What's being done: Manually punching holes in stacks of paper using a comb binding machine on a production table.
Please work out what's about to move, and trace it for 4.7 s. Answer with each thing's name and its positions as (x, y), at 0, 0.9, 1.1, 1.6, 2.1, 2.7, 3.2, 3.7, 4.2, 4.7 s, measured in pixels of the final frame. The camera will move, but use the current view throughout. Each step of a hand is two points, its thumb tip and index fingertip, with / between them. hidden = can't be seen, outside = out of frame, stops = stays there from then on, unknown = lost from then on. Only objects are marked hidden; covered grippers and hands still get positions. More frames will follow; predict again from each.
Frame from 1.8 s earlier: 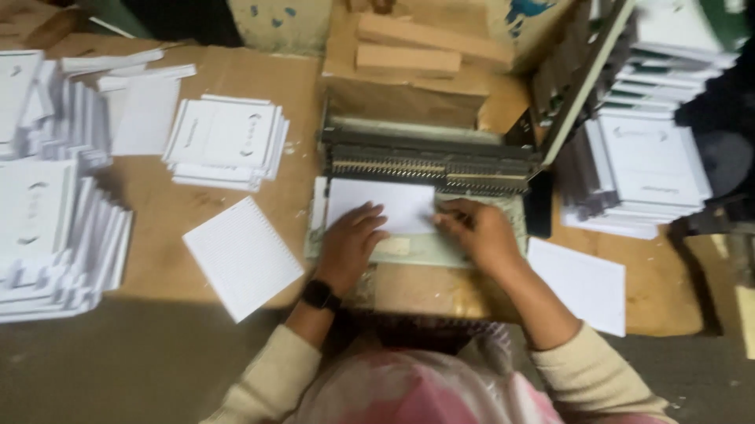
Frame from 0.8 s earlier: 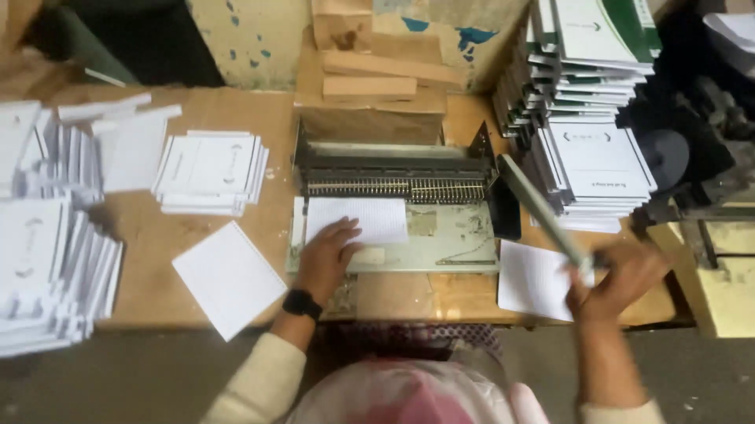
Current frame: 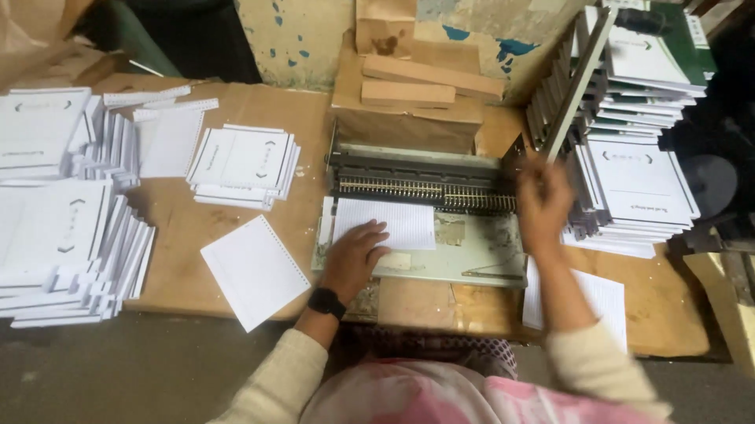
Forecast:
bunch of lined sheets: (385, 225) (383, 227) (384, 226) (377, 225) (380, 224) (383, 222) (239, 246) (256, 266) stops
left hand: (389, 248)/(388, 236) (389, 249)/(387, 237) (388, 250)/(388, 238) (388, 248)/(387, 237) (389, 248)/(389, 236) (380, 246)/(385, 238) (208, 272)/(211, 275) (223, 284)/(221, 278) (259, 271)/(253, 253) (592, 329)/(604, 321)
right hand: (524, 173)/(523, 168) (446, 237)/(448, 210) (445, 236)/(446, 208) (413, 211)/(398, 195) (391, 226)/(392, 197) (456, 270)/(443, 250) (513, 301)/(504, 286) (524, 307)/(516, 291) (620, 334)/(622, 328) (631, 350)/(626, 356)

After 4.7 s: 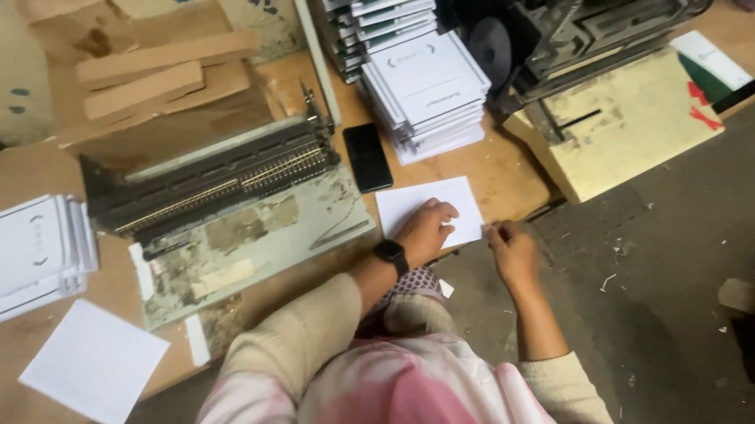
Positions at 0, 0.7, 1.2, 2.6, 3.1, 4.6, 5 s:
binding machine lever: (316, 57) (316, 57) (316, 57) (316, 57) (316, 57) (421, 153) (381, 103)
bunch of lined sheets: (429, 214) (424, 214) (428, 213) (265, 224) (250, 219) (205, 236) (208, 242)
left hand: (450, 228)/(455, 216) (459, 203)/(445, 207) (457, 203)/(447, 210) (279, 255)/(283, 248) (257, 247)/(264, 234) (216, 259)/(212, 244) (220, 264)/(217, 247)
right hand: (488, 228)/(490, 234) (468, 242)/(476, 240) (474, 238)/(484, 233) (321, 226)/(325, 210) (296, 206)/(299, 196) (451, 198)/(457, 198) (381, 112)/(407, 87)

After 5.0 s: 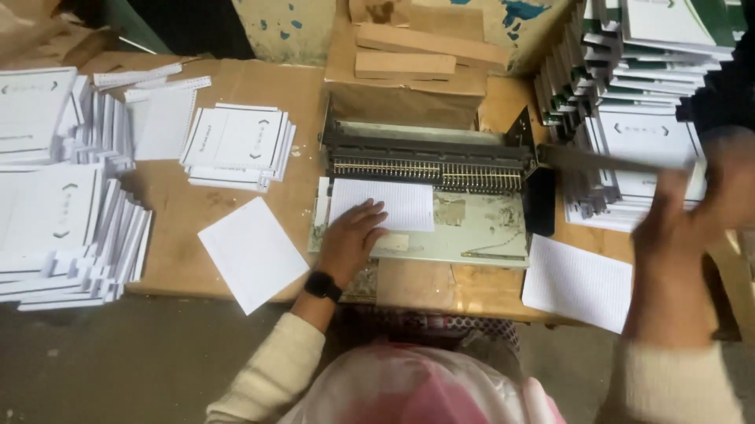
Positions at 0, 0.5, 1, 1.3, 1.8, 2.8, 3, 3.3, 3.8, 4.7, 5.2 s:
binding machine lever: (619, 165) (585, 62) (569, 106) stops
bunch of lined sheets: (382, 206) (382, 205) (379, 205) (378, 204) (378, 199) (251, 252) stops
left hand: (386, 230)/(387, 215) (384, 230)/(387, 215) (383, 230)/(382, 215) (382, 229)/(382, 215) (372, 223)/(377, 218) (214, 267)/(204, 265) (270, 242)/(263, 229) (462, 263)/(475, 247) (597, 296)/(597, 288) (620, 290)/(598, 286) (614, 289)/(594, 289)
right hand: (672, 182)/(696, 169) (569, 67)/(625, 10) (449, 197)/(445, 186) (445, 214)/(445, 184) (459, 232)/(461, 201) (588, 291)/(590, 281) (642, 322)/(647, 324) (631, 343)/(630, 345) (627, 326)/(632, 335) (614, 330)/(626, 337) (610, 330)/(625, 337)

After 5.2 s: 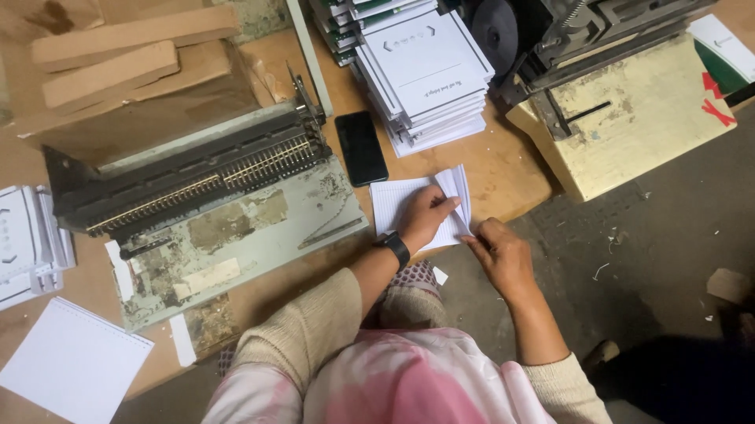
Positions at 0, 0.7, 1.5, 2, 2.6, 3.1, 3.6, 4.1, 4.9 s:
binding machine lever: (310, 57) (310, 57) (310, 57) (310, 57) (310, 57) (310, 57) (342, 3) (397, 165) (289, 3)
bunch of lined sheets: (420, 212) (441, 207) (254, 213) (250, 214) (225, 219) (197, 229) stops
left hand: (458, 198)/(446, 205) (438, 255)/(441, 250) (257, 252)/(261, 236) (247, 246)/(249, 229) (233, 247)/(225, 227) (203, 258)/(193, 238) stops
right hand: (462, 240)/(476, 240) (490, 226)/(496, 220) (304, 212)/(306, 193) (296, 202)/(299, 189) (259, 203)/(265, 190) (231, 215)/(243, 205) outside (402, 247)/(433, 227) (256, 80)/(252, 36)

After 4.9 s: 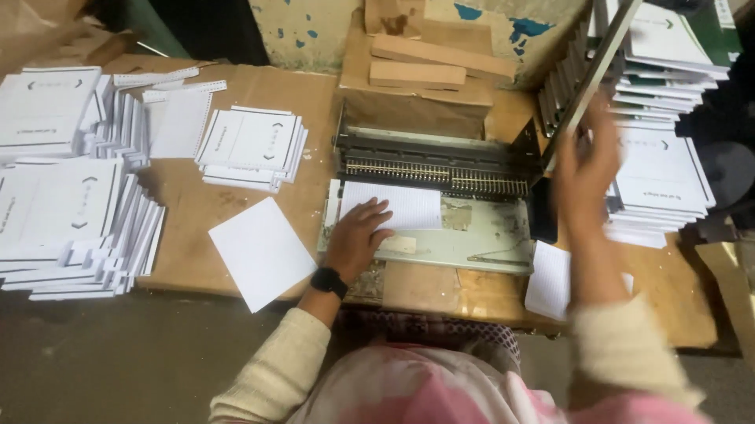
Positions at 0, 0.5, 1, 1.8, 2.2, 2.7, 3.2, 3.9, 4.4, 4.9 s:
binding machine lever: (590, 82) (577, 110) stops
bunch of lined sheets: (390, 206) (387, 207) (388, 204) (261, 247) stops
bunch of lined sheets: (552, 280) (552, 280) (552, 280) (552, 280) (552, 280) (552, 280) (573, 288) (580, 291) (603, 299) (450, 232)
left hand: (392, 230)/(392, 214) (391, 229)/(390, 214) (390, 229)/(391, 218) (230, 263)/(230, 262) (277, 257)/(254, 238) (600, 321)/(613, 309) (618, 301)/(592, 290) (614, 299)/(597, 296) (595, 337)/(607, 334) (450, 269)/(461, 261)
right hand: (570, 126)/(589, 97) (453, 206)/(451, 190) (452, 220)/(455, 193) (532, 283)/(532, 268) (641, 316)/(645, 310) (636, 338)/(629, 341) (615, 335)/(629, 342) (614, 336)/(640, 341) (642, 347)/(655, 343) (497, 262)/(503, 251)

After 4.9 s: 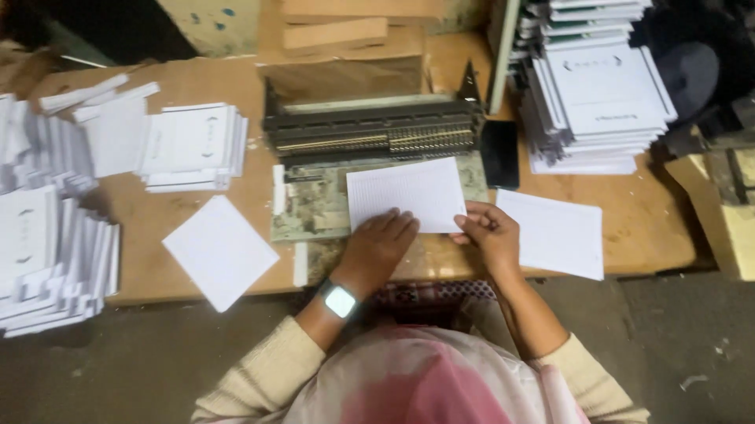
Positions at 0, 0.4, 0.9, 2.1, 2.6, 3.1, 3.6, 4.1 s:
binding machine lever: (504, 54) (504, 54) (504, 54) (532, 57) (541, 177) (527, 110) (507, 16) (507, 16)
bunch of lined sheets: (406, 197) (380, 185) (357, 180) (337, 181) (339, 184) stops
left hand: (406, 236)/(416, 225) (374, 216)/(384, 202) (362, 206)/(362, 188) (336, 204)/(337, 190) (336, 208)/(337, 194) stops
right hand: (458, 219)/(465, 206) (431, 203)/(434, 190) (405, 183)/(408, 173) outside (557, 245)/(578, 221) unknown

